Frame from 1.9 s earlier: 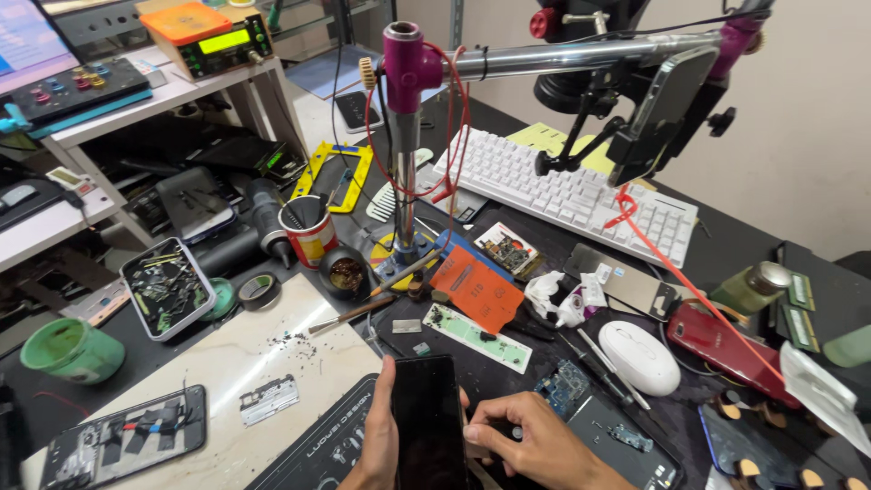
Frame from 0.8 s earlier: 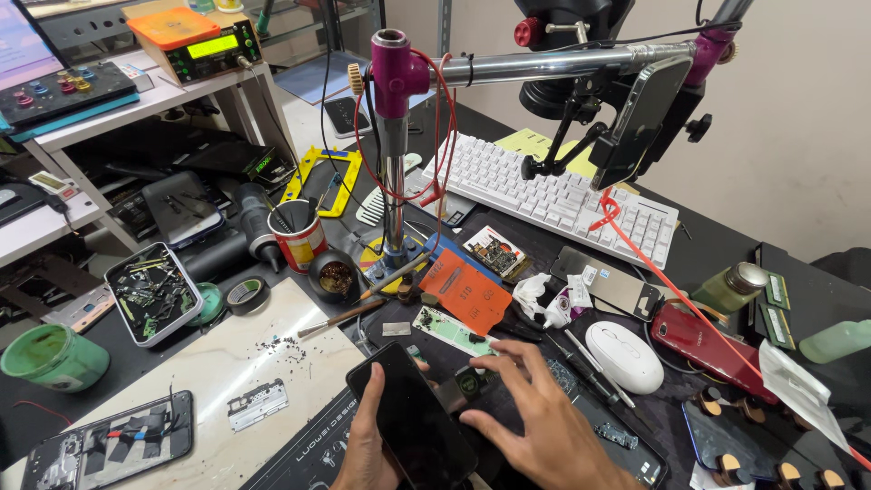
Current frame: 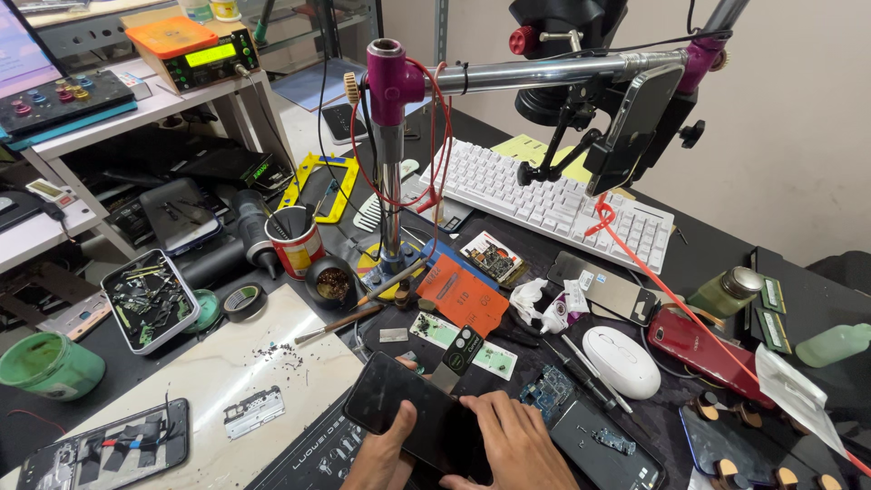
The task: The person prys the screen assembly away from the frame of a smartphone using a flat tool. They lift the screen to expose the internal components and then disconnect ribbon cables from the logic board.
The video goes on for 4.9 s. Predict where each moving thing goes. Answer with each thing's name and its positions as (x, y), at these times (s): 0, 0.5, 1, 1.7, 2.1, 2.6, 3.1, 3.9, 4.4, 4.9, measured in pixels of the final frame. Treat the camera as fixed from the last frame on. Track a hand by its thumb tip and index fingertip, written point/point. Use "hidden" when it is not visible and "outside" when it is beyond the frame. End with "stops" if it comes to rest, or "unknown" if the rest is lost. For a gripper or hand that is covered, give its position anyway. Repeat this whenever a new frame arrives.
phone screen assembly with orange ribbon cable: (419, 415) (422, 418) (421, 418) (438, 416) (441, 410) (450, 412) (452, 409) (451, 417) stops
black smartphone frame: (416, 421) (419, 423) (418, 423) (435, 428) (438, 423) (445, 425) (447, 425) (446, 432) (443, 428) (437, 431)
left hand: (411, 397)/(410, 372) (420, 406)/(413, 374) (423, 412)/(410, 378) (460, 459)/(434, 366) (465, 459)/(434, 364) (471, 457)/(441, 366) (465, 457)/(440, 372) (470, 467)/(437, 373) (468, 463)/(437, 369) (457, 463)/(441, 373)
right hand: (447, 481)/(470, 397) (454, 485)/(472, 398) (453, 476)/(475, 403) (491, 474)/(476, 389) (485, 465)/(475, 378) (493, 468)/(478, 391) (495, 473)/(481, 390) (489, 478)/(479, 394) (489, 474)/(481, 396) (493, 480)/(488, 413)

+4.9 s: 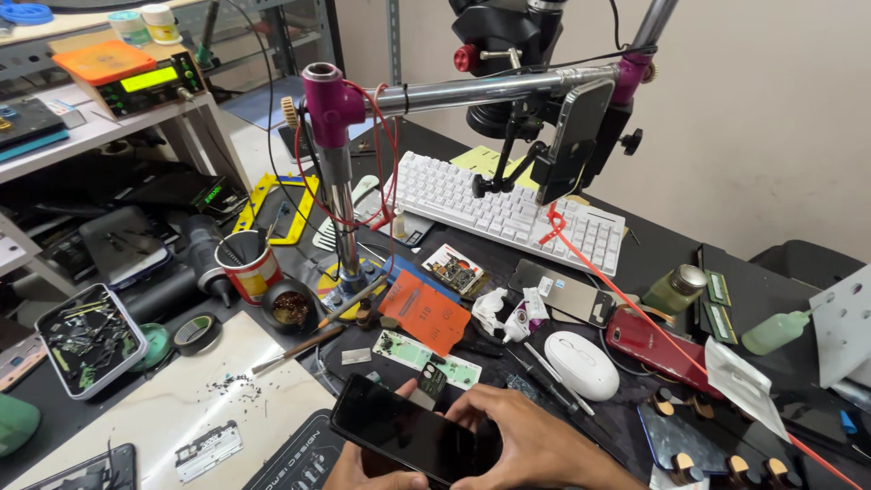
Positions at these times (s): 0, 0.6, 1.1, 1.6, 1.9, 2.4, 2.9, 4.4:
left hand: (426, 478)/(409, 388) (420, 468)/(392, 369) (419, 467)/(395, 375) stops
right hand: outside/(453, 425) (450, 487)/(450, 419) (452, 484)/(452, 419) (453, 485)/(454, 418) (454, 485)/(453, 418) (457, 483)/(454, 418) (457, 482)/(453, 413) (460, 475)/(456, 406)

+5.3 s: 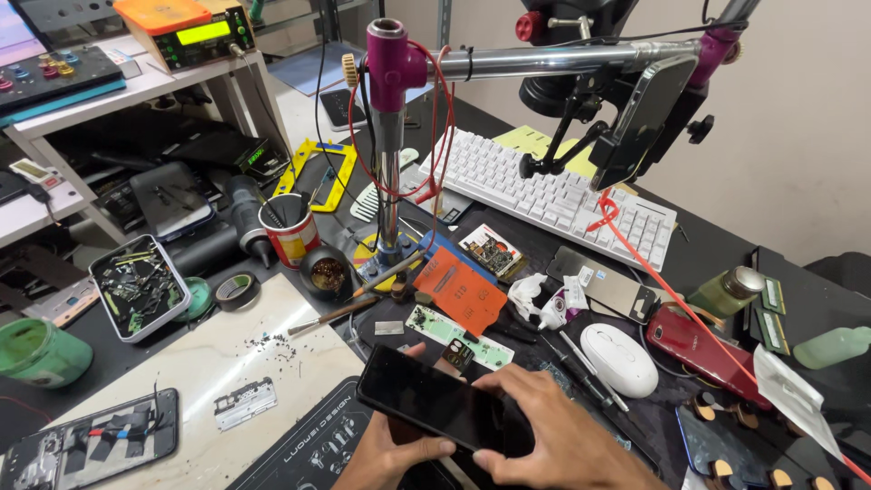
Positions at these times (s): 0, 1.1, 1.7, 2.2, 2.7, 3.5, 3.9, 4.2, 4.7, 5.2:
phone screen assembly with orange ribbon cable: (442, 403) (439, 409) (437, 413) (447, 399) (457, 389) (462, 386) (459, 387) (457, 402) (453, 409) (459, 404)
flat metal pry tool with black label: (453, 361) (450, 357) (437, 357) (441, 352) (447, 342) (444, 357) (452, 364) (445, 369) (445, 369) (452, 360)
left hand: (454, 449)/(421, 349) (453, 450)/(421, 351) (458, 452)/(417, 353) (444, 450)/(432, 383) (444, 446)/(434, 376) (448, 452)/(436, 375) (442, 437)/(427, 382) (455, 453)/(438, 371) (456, 452)/(439, 378) (450, 452)/(430, 380)
right hand: (483, 465)/(480, 390) (478, 474)/(486, 389) (472, 482)/(487, 395) (490, 457)/(497, 381) (510, 444)/(509, 374) (504, 428)/(506, 384) (495, 432)/(494, 389) (474, 467)/(474, 393) (471, 467)/(480, 397) (481, 462)/(497, 399)

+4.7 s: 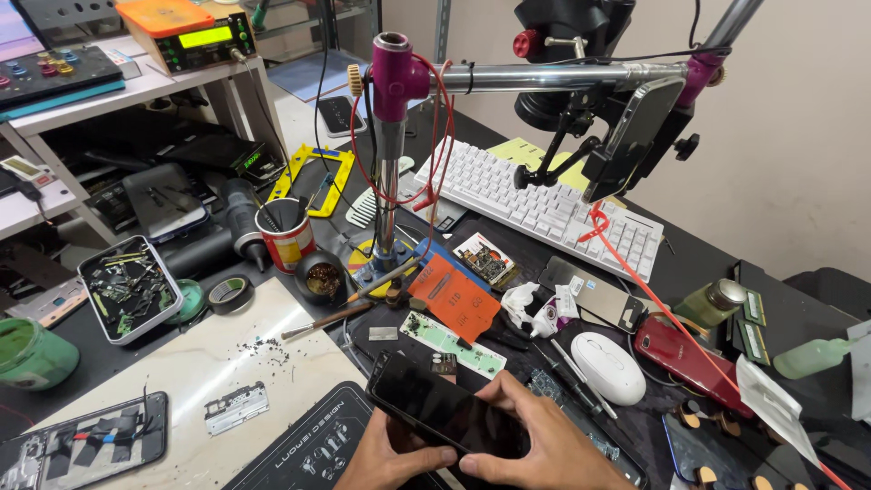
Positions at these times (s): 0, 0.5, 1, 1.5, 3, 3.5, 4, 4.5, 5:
phone screen assembly with orange ribbon cable: (448, 408) (454, 403) (466, 399) (468, 391) (495, 347) (551, 341) (518, 360) (482, 390) (473, 406)
black smartphone frame: (434, 430) (439, 434) (448, 437) (443, 432) (423, 411) (422, 404) (399, 405) (390, 436) (383, 439)
flat metal pry tool with black label: (444, 366) (450, 359) (454, 362) (454, 357) (473, 359) (476, 389) stops
left hand: (449, 452)/(433, 379) (444, 452)/(423, 381) (452, 469)/(438, 384) (445, 456)/(428, 393) (432, 432)/(419, 373) (427, 421)/(435, 386) (394, 392)/(401, 397) (392, 446)/(371, 408) (369, 449)/(359, 405)
right hand: (465, 465)/(474, 398) (475, 459)/(491, 399) (497, 451)/(494, 399) (497, 442)/(497, 397) (521, 386)/(509, 369) (604, 361)/(532, 364) (567, 364)/(504, 395) (507, 436)/(483, 416) (493, 448)/(474, 421)

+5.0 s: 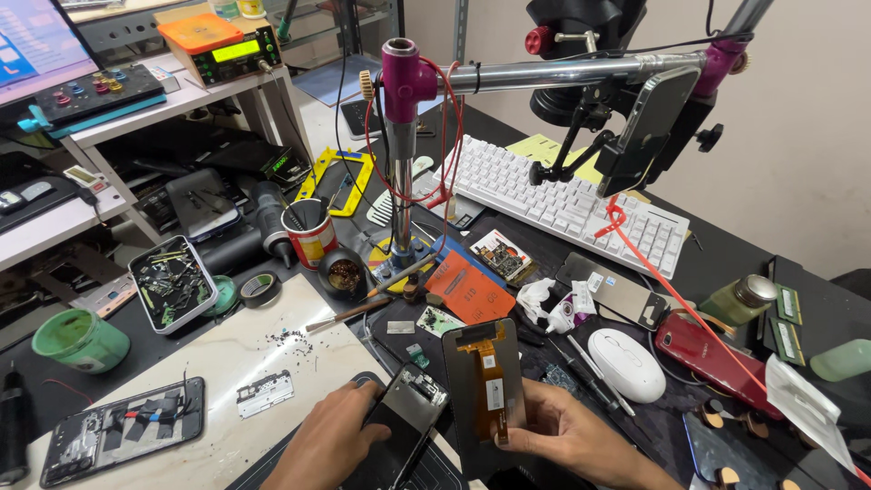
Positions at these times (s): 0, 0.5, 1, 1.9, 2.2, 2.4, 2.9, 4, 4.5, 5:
phone screen assembly with orange ribbon cable: (486, 396) (467, 401) (464, 420) (460, 432) (465, 432) (467, 437) (470, 438) (458, 437) (457, 434) (449, 444)
black smartphone frame: (400, 427) (413, 376) stops
left hand: (387, 436)/(378, 394) (448, 371)/(452, 387) (461, 386)/(453, 391) (464, 408)/(454, 409) (462, 414)/(453, 420) (463, 421)/(453, 422) (467, 428)/(450, 420) (470, 401)/(461, 413) (466, 413)/(455, 410) (458, 422)/(450, 416)
right hand: (504, 438)/(487, 411) (480, 462)/(457, 408) (538, 357)/(529, 372) (515, 392)/(510, 397) (515, 398)/(511, 402) (514, 404)/(512, 403) (506, 417)/(519, 400) (544, 361)/(544, 362) (522, 391)/(513, 387) (512, 407)/(508, 411)

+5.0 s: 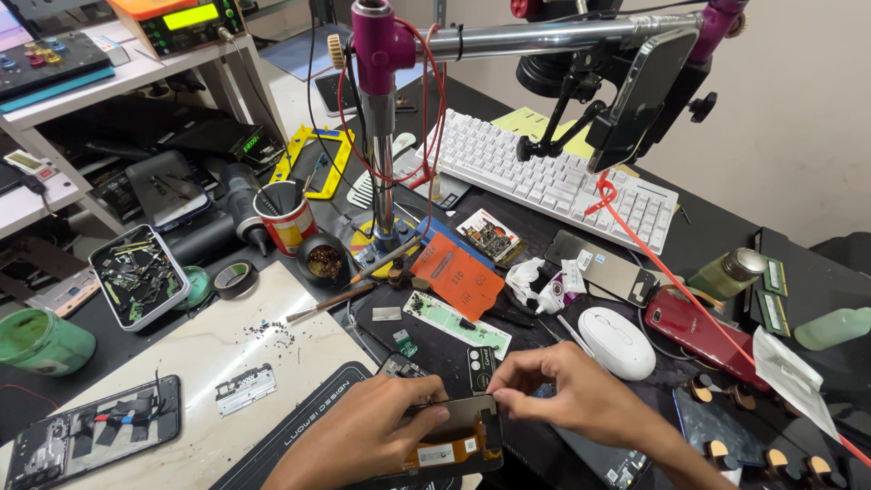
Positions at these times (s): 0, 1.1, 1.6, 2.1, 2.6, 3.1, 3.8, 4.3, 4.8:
phone screen assembly with orange ribbon cable: (435, 441) (452, 430) (452, 435) (455, 428) (447, 441) (438, 445) (437, 320) (407, 340) (407, 338)
left hand: (445, 418)/(436, 411) (437, 425)/(427, 419) (436, 431)/(425, 427) (440, 423)/(428, 418) (451, 416)/(437, 415) (443, 420)/(436, 419) (403, 336)/(335, 287) (430, 351)/(441, 345) (435, 357)/(446, 355)
right hand: (500, 399)/(497, 403) (491, 415)/(493, 402) (497, 419)/(501, 422) (491, 422)/(504, 403) (513, 394)/(525, 394) (510, 391)/(507, 388) (515, 344)/(498, 343) (497, 377)/(477, 368) (496, 381)/(490, 385)

